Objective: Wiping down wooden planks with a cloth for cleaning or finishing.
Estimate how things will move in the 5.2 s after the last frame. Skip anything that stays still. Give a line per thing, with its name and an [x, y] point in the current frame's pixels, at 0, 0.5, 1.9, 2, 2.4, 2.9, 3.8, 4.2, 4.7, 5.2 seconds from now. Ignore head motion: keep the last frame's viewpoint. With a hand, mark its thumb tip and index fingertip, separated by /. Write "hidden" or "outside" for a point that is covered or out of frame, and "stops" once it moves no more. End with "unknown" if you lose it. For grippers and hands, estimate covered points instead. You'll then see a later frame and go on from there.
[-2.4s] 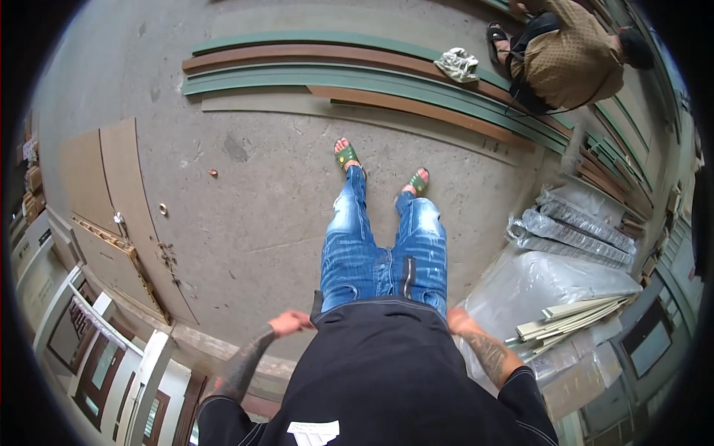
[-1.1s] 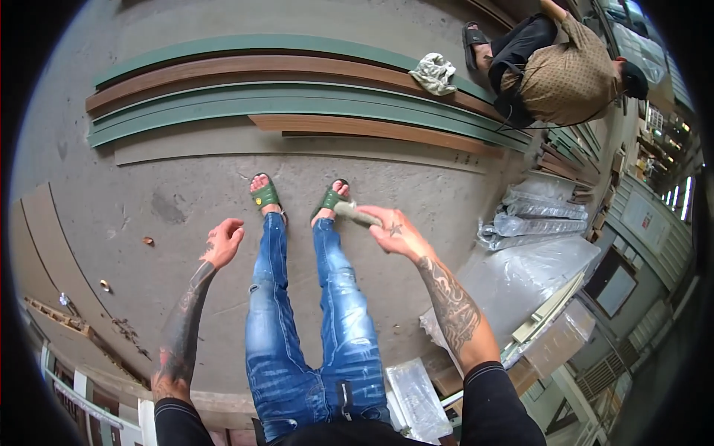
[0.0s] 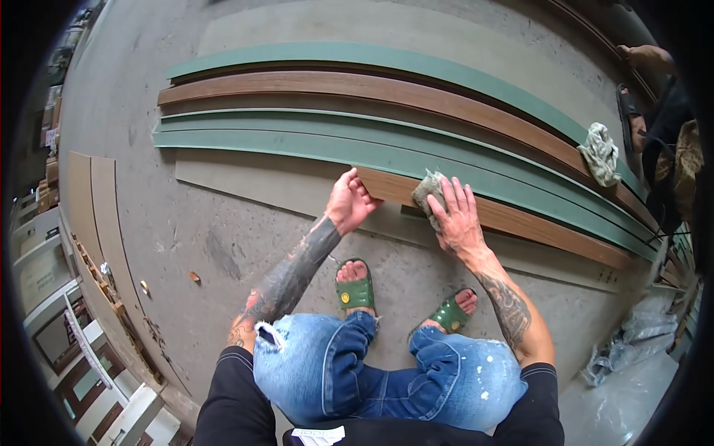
gray-green wiping cloth: [428, 195] [375, 174] [449, 181] [465, 176] [578, 236] [488, 204] [525, 217] [560, 259] [603, 336] [488, 259]
long brown plank with mitered end: [502, 217] [525, 222] [552, 227] [554, 228] [541, 229] [537, 231] [530, 229] [504, 259] [551, 303] [536, 323]
left hand: [356, 165]/[378, 172] [347, 154]/[387, 154] [315, 142]/[344, 121] [295, 133]/[319, 112] [217, 138]/[238, 117] [264, 141]/[311, 96] [276, 115]/[307, 85] [193, 131]/[219, 105] [157, 139]/[185, 85] [192, 209]/[289, 111]
right hand: [446, 224]/[434, 194] [380, 214]/[381, 172] [444, 226]/[443, 193] [459, 215]/[461, 186] [561, 241]/[588, 221] [488, 207]/[512, 180] [530, 220]/[548, 201] [564, 270]/[571, 257] [596, 335]/[618, 315] [495, 256]/[518, 232]

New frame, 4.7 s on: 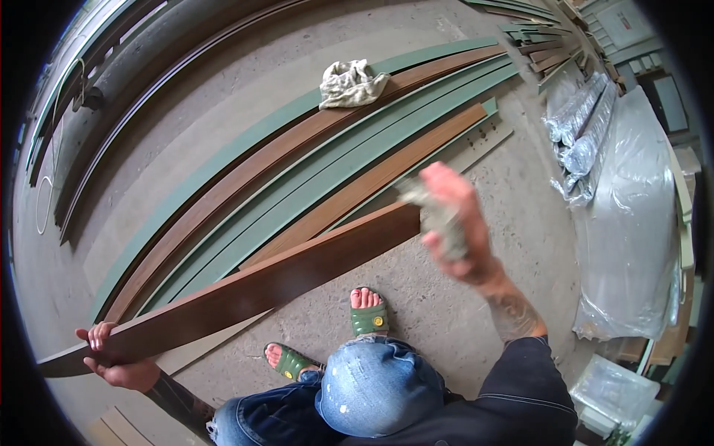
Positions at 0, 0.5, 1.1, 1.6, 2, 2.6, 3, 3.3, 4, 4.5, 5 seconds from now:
gray-green wiping cloth: [440, 217] [238, 297] [301, 213] [337, 216] [141, 334] [293, 182] [413, 215] [405, 167] [331, 126] [335, 227] [276, 218]
long brown plank with mitered end: [234, 299] [218, 299] [257, 236] [265, 260] [240, 264] [270, 278] [239, 255] [252, 215] [242, 141] [248, 121] [248, 121]
shorter brown wooden plank: [366, 184] [366, 184] [366, 184] [366, 184] [366, 184] [366, 184] [366, 184] [366, 184] [366, 184] [366, 184] [338, 185]
left hand: [90, 359]/[82, 331] [102, 371]/[98, 321] [89, 361]/[91, 322] [89, 384]/[79, 342] [99, 371]/[80, 330] [109, 370]/[103, 329] [61, 345]/[54, 294] [72, 311]/[78, 272] [133, 201]/[142, 189] [149, 198]/[160, 200] [282, 294]/[268, 264]
right hand: [428, 228]/[428, 185] [247, 288]/[233, 264] [322, 212]/[306, 196] [339, 220]/[329, 194] [157, 355]/[127, 305] [299, 182]/[291, 180] [438, 194]/[412, 191] [433, 147]/[412, 141] [352, 102]/[324, 106] [347, 192]/[328, 199] [280, 198]/[272, 207]

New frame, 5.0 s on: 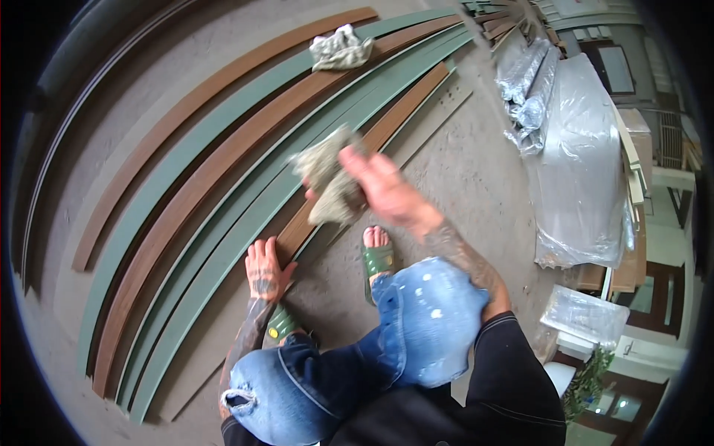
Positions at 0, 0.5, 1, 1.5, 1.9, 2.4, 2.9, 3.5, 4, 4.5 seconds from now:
gray-green wiping cloth: [331, 175] [344, 163] [258, 184] [324, 106] [294, 164] [347, 109] [251, 181] [237, 124] [325, 165] [302, 176]
shorter brown wooden plank: [374, 139] [357, 145] [349, 126] [294, 175] [324, 156] [367, 121] [438, 77] [483, 71] [417, 82] [285, 125]
left hand: [293, 268]/[274, 238] [259, 247]/[254, 239] [165, 246]/[211, 182] [158, 253]/[226, 171] [164, 255]/[225, 178] [190, 240]/[196, 200] [128, 229]/[137, 181] [103, 236]/[129, 169] [96, 234]/[125, 179] [113, 218]/[141, 177]
right hand: [345, 152]/[317, 165] [356, 156]/[350, 163] [270, 218]/[253, 164] [390, 74]/[350, 64] [317, 199]/[279, 144] [351, 130]/[350, 95] [319, 167]/[296, 146] [282, 162]/[275, 111] [342, 124]/[354, 63] [313, 199]/[310, 174]

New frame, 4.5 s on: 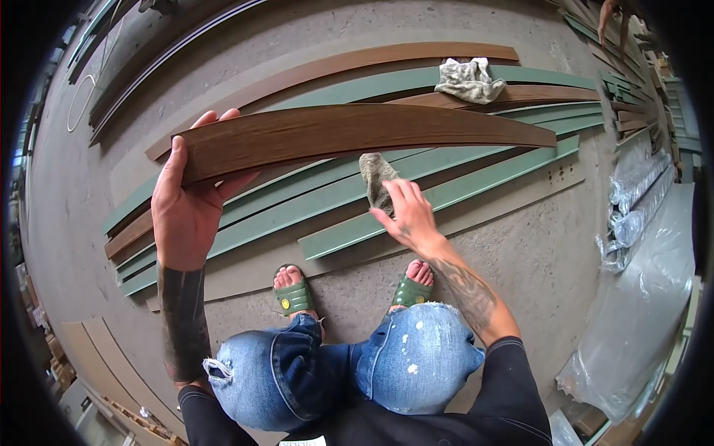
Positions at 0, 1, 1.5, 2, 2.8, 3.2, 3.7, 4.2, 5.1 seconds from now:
gray-green wiping cloth: [378, 182] hidden hidden hidden hidden hidden hidden hidden [369, 53]
shorter brown wooden plank: [368, 126] hidden hidden hidden hidden hidden hidden hidden [290, 76]

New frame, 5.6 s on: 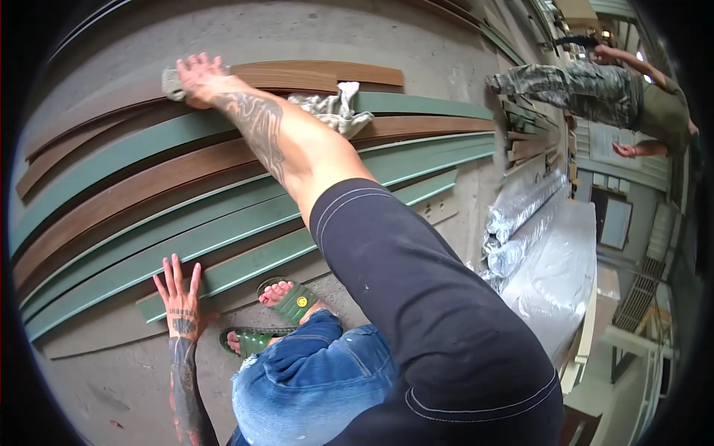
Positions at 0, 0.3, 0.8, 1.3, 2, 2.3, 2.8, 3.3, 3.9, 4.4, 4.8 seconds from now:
gray-green wiping cloth: [176, 84] [205, 77] [188, 262] hidden hidden hidden hidden hidden hidden hidden hidden
shorter brown wooden plank: [178, 88] [126, 118] hidden hidden hidden hidden hidden hidden hidden hidden hidden
brown plank with green underside: [284, 251] [284, 251] [231, 252] hidden hidden hidden hidden hidden hidden hidden hidden
left hand: [209, 318]/[186, 268] [188, 324]/[181, 290] [147, 334]/[141, 325] unknown
right hand: [178, 88]/[170, 64] [189, 81]/[194, 65] [199, 283]/[182, 266] unknown

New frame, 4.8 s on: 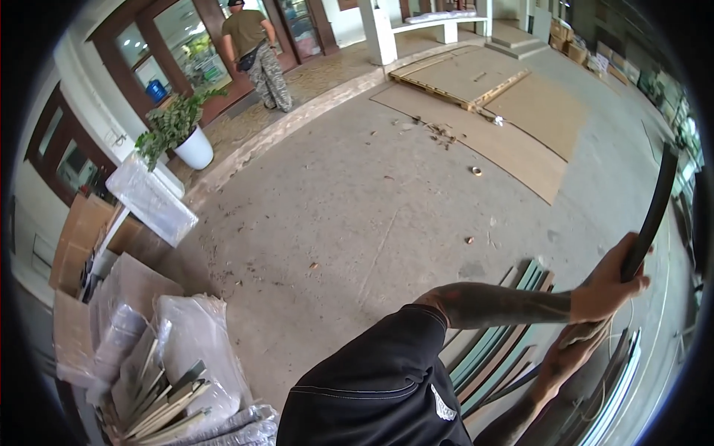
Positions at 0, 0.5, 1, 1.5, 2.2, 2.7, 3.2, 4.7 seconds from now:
gray-green wiping cloth: [588, 331] [528, 345] [507, 402] [527, 421] outside [503, 443] [528, 410] outside
brown plank with green underside: [630, 268] [566, 224] [530, 321] [530, 404] [568, 351] [599, 318] [577, 284] [504, 363]
left hand: [643, 294]/[648, 253] [608, 244]/[622, 221] [651, 129]/[659, 115] [604, 347]/[603, 360] [610, 278]/[626, 298] [591, 330]/[606, 339] [577, 264]/[590, 293] [583, 237]/[587, 265]
right hand: [573, 328]/[608, 312] [521, 344]/[547, 338] [503, 392]/[525, 403] [528, 419]/[549, 426] outside [501, 440]/[508, 434] [523, 415]/[525, 406] outside

